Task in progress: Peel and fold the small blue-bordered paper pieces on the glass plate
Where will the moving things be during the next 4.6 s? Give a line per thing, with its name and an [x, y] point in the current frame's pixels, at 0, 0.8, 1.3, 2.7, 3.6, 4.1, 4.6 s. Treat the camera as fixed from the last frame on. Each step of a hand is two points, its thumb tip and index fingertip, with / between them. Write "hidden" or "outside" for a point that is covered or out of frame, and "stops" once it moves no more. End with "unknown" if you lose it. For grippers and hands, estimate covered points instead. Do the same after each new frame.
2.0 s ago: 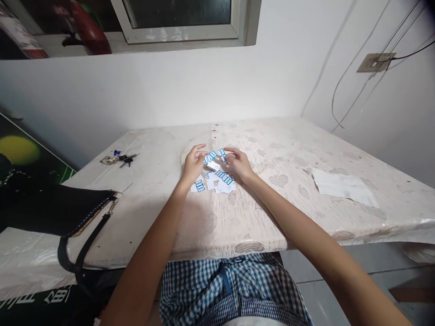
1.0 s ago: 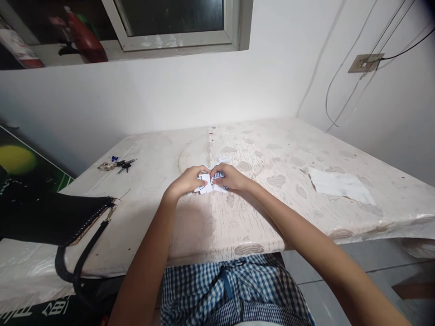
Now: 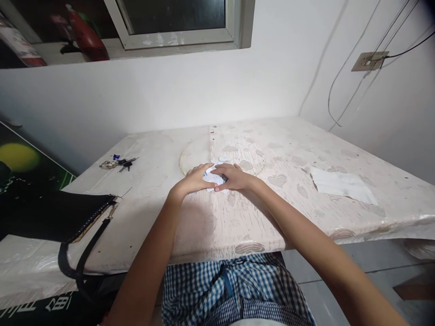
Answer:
left hand: [217, 185]/[214, 162] [207, 175]/[208, 178] [212, 181]/[211, 177] [204, 163]/[202, 148] unknown
right hand: [215, 192]/[210, 174] [211, 184]/[211, 175] [215, 174]/[212, 173] [215, 177]/[214, 169] [216, 176]/[211, 166] [218, 179]/[214, 163] [219, 178]/[211, 163]

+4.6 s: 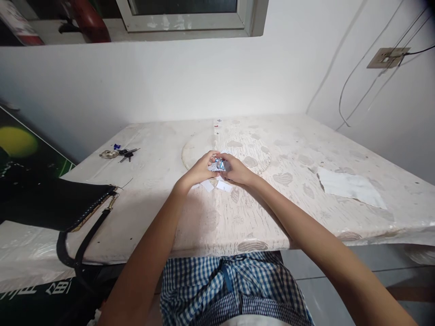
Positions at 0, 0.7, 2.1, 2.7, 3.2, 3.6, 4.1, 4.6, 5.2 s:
left hand: [218, 175]/[222, 155] [216, 160]/[218, 149] [182, 154]/[177, 149] [185, 148]/[188, 147] [183, 148]/[186, 148] [185, 148]/[188, 148] [185, 147]/[187, 148] [185, 147]/[188, 148] [205, 153]/[202, 148]
right hand: [223, 173]/[215, 157] [226, 165]/[222, 151] [240, 147]/[241, 137] [205, 185]/[195, 180] [206, 175]/[203, 171] [225, 156]/[221, 148] [234, 144]/[231, 145] [233, 145]/[228, 147] [223, 176]/[226, 155]

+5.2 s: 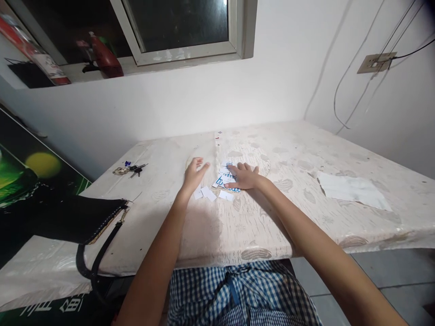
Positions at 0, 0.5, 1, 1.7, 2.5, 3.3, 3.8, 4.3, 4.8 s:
pile of small blue-bordered paper pieces: [226, 181] [225, 182] [223, 177] [220, 180] [214, 181] stops
left hand: [208, 164]/[205, 160] [230, 191]/[227, 166] [220, 176]/[222, 164] [205, 173]/[194, 164] [204, 176]/[201, 163] [200, 169]/[196, 165] [202, 171]/[199, 167] [199, 173]/[200, 166] [197, 173]/[201, 167]
right hand: [225, 185]/[228, 165] [228, 181]/[222, 175] [229, 172]/[221, 168] [227, 184]/[227, 166] [229, 186]/[223, 172] [228, 185]/[221, 173] [227, 185]/[220, 173] stops

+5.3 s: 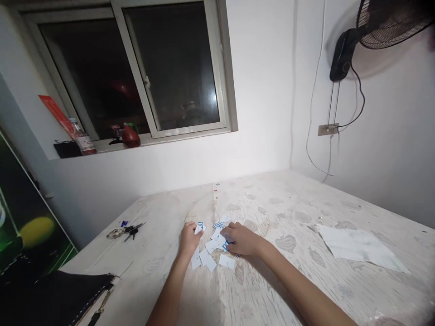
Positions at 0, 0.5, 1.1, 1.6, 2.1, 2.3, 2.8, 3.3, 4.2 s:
pile of small blue-bordered paper pieces: [216, 243] [216, 243] [216, 243] [216, 243] [216, 243] [216, 243] [216, 243] [221, 241] [225, 241]
left hand: [201, 231]/[201, 230] [202, 231]/[203, 233] [204, 230]/[204, 230] [207, 232]/[206, 232] [207, 234]/[206, 235] [207, 234]/[206, 235] [207, 232]/[204, 228] [217, 231]/[217, 225] [222, 231]/[228, 227]
right hand: [230, 248]/[222, 236] [230, 246]/[221, 237] [231, 245]/[223, 236] [232, 246]/[223, 236] [232, 247]/[224, 237] [233, 247]/[224, 238] [233, 246]/[224, 237] [236, 232]/[227, 226] [236, 235]/[226, 231]

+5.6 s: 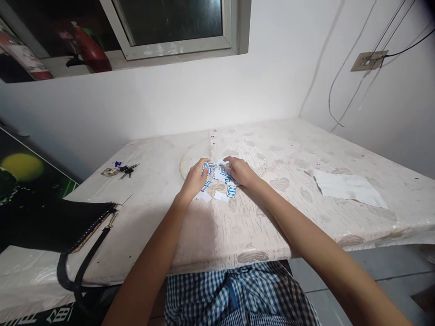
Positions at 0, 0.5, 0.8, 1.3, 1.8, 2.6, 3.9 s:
left hand: [208, 168]/[212, 161] [203, 170]/[206, 150] [204, 167]/[203, 147] [220, 166]/[220, 179] [223, 168]/[223, 173] [205, 160]/[210, 163] [219, 166]/[224, 172]
right hand: [233, 167]/[224, 161] [232, 180]/[221, 170] [236, 170]/[222, 161] [223, 163]/[216, 156] [223, 164]/[217, 154] [233, 195]/[232, 192] [230, 172]/[228, 173]

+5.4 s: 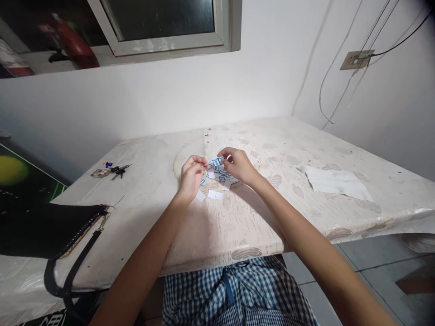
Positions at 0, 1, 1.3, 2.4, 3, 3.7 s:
pile of small blue-bordered paper pieces: [217, 172] [217, 173] [217, 174] [219, 175] [211, 176] [204, 177]
left hand: [205, 168]/[201, 164] [197, 180]/[189, 169] [200, 181]/[191, 171] [205, 177]/[191, 172] [238, 193]/[220, 186] [262, 209]/[232, 202]

